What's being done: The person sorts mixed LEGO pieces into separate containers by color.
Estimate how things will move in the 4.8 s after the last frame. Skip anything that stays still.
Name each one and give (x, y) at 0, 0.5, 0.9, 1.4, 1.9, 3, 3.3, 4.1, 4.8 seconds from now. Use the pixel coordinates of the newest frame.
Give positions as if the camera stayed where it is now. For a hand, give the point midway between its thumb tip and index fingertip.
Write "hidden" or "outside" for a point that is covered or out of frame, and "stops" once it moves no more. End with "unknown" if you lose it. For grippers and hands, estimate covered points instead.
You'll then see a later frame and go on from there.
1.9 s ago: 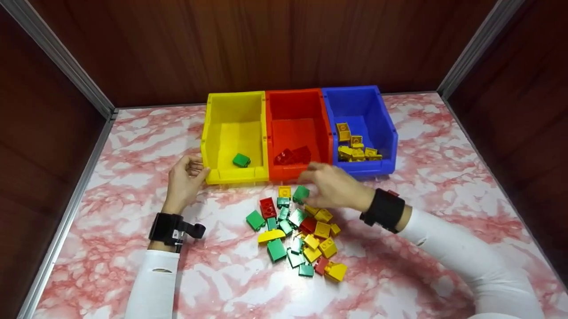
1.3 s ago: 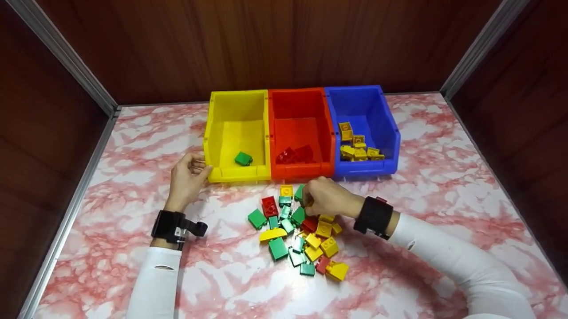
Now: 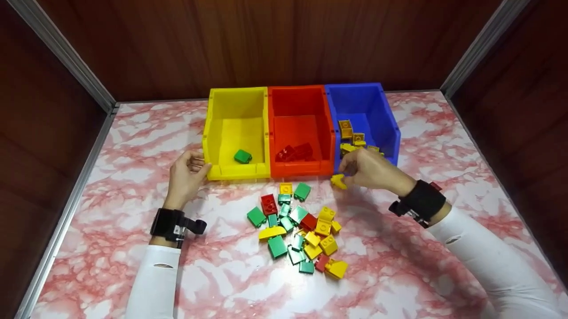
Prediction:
small yellow brick: (338, 182) (338, 184) (339, 187) (352, 167) (360, 139) stops
yellow square brick: (327, 214) (327, 214) (327, 214) (327, 214) (327, 214) (327, 214) (327, 214) (337, 205) (341, 203)
right hand: (346, 176) (337, 185) (339, 188) (349, 169) (358, 138) (348, 162) (335, 196) (340, 206) (339, 207)

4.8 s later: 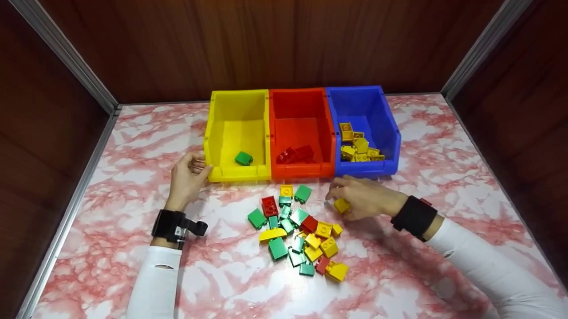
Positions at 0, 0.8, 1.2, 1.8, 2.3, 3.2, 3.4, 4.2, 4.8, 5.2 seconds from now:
yellow square brick: (342, 206) (359, 156) (365, 150) (367, 152) stops
green square brick: (303, 193) (303, 193) (303, 193) (303, 193) (303, 193) (300, 191) (292, 182) (238, 157) (246, 158) (251, 159)
right hand: (339, 209) (358, 161) (366, 151) (352, 145) (309, 186) (301, 193) (292, 184) (241, 156) (244, 157) (247, 167)

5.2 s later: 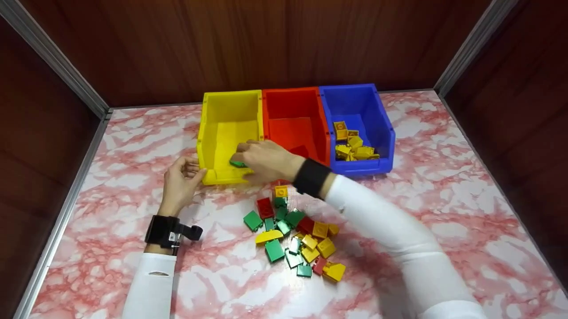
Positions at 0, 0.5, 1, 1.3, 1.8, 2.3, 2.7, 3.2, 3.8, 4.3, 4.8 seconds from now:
yellow square brick: (280, 191) (280, 191) (289, 197) (294, 200) (316, 201) (318, 201) (322, 200) (348, 164) (355, 152) hidden hidden
right hand: (241, 169) (280, 197) (284, 197) (295, 201) (315, 202) (314, 203) (320, 204) (344, 168) (354, 152) (347, 166) (336, 214)

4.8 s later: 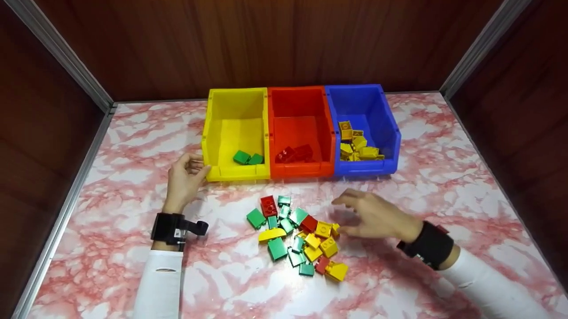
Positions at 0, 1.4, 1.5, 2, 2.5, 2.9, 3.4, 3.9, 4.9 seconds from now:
small yellow brick: (335, 229) (362, 149) (360, 148) hidden hidden hidden hidden hidden hidden
yellow square brick: (323, 229) (323, 229) (323, 229) (323, 229) (323, 229) (323, 229) (323, 227) (332, 208) (357, 148)
right hand: (340, 214) (361, 150) (360, 148) (355, 150) (340, 170) (325, 209) (323, 229) (331, 212) (353, 149)

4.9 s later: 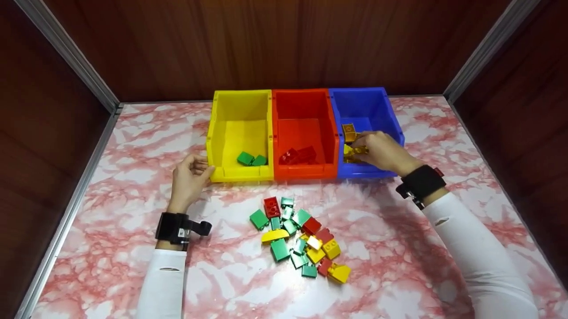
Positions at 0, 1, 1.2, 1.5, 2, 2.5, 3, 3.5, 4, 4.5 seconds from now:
red square brick: (311, 226) (311, 226) (311, 226) (311, 223) (315, 211) (310, 162) (303, 151) stops
right hand: (356, 152) (324, 192) (316, 213) (311, 226) (315, 212) (310, 166) (305, 153) (302, 154) (276, 176) (269, 212)

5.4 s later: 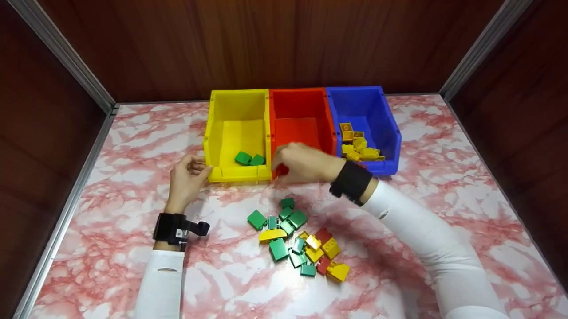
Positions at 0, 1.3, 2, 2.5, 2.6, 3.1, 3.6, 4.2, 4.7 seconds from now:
red rectangular brick: (280, 170) (285, 149) stops
small green brick: (288, 203) (288, 203) (287, 204) (285, 198) (283, 196) (262, 176) (240, 161) hidden hidden
right hand: (278, 176) (298, 153) (290, 202) (284, 201) (283, 200) (265, 179) (243, 160) (244, 159) (243, 175)

